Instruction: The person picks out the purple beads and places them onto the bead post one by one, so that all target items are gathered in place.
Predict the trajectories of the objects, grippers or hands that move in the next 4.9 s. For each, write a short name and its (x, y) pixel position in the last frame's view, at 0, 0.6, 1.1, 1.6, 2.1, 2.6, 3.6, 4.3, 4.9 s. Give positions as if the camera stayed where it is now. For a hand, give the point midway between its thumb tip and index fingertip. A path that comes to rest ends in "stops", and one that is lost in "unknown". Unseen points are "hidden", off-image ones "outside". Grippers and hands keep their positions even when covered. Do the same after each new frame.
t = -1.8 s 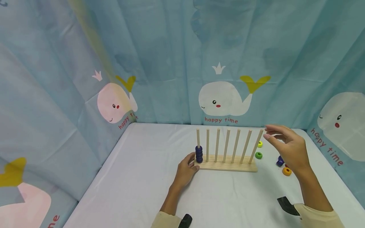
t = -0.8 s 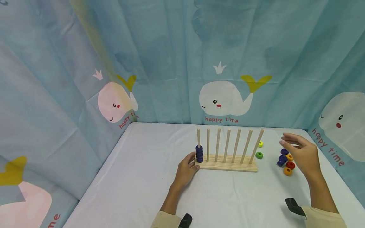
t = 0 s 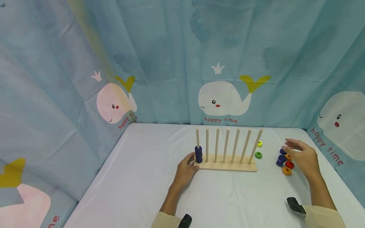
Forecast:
purple bead: (282, 151) (282, 151) (283, 151) (281, 152) (279, 153) (275, 155) (279, 147) (280, 140) (279, 136)
right hand: (284, 144) (285, 148) (284, 150) (282, 152) (279, 154) (276, 156) (280, 148) (279, 141) (278, 137)

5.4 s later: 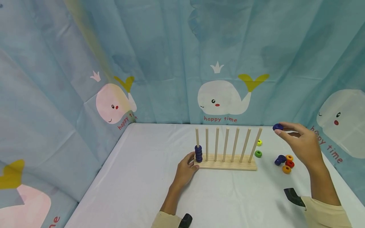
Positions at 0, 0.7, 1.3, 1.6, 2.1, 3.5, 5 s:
purple bead: (278, 127) (268, 122) (251, 121) (245, 121) (231, 121) (205, 125) (198, 144)
right hand: (277, 128) (266, 122) (250, 122) (244, 122) (229, 122) (202, 126) (197, 128)

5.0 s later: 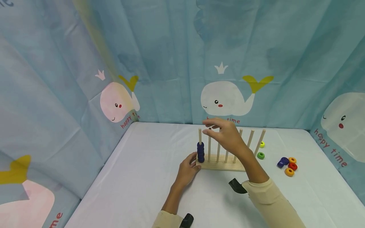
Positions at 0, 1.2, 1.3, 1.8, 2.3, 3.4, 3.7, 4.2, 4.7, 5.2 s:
right hand: (200, 128) (239, 129) (244, 129) (263, 130) (272, 133) (282, 140) (283, 144) (285, 152) (286, 157) (285, 160)

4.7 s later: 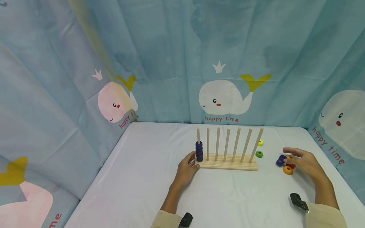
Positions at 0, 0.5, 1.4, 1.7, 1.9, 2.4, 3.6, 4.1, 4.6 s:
purple bead: (282, 158) (283, 158) (284, 152) (284, 148) (284, 146) (282, 141) (276, 130) (270, 126) (258, 123)
right hand: (284, 155) (283, 158) (283, 152) (284, 147) (282, 145) (280, 141) (275, 131) (267, 126) (256, 123)

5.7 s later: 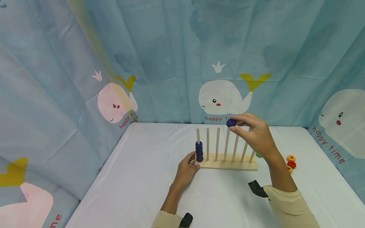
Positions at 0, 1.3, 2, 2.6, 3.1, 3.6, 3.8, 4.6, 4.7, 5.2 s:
purple bead: (231, 123) (208, 125) (199, 127) (198, 126) (199, 140) stops
right hand: (228, 125) (205, 125) (196, 128) (194, 128) (199, 127) (215, 125) (226, 125) (255, 131) (258, 132) (272, 135)

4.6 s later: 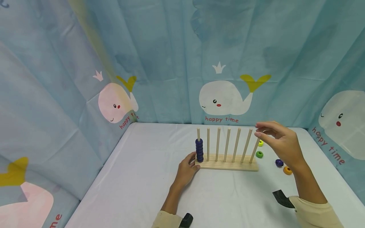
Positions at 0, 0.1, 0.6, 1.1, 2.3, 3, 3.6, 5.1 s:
purple bead: (279, 163) (279, 163) (279, 163) (279, 163) (279, 163) (280, 163) (279, 154) (278, 132)
right hand: (255, 132) (258, 133) (272, 136) (275, 140) (277, 157) (276, 162) (275, 155) (278, 133)

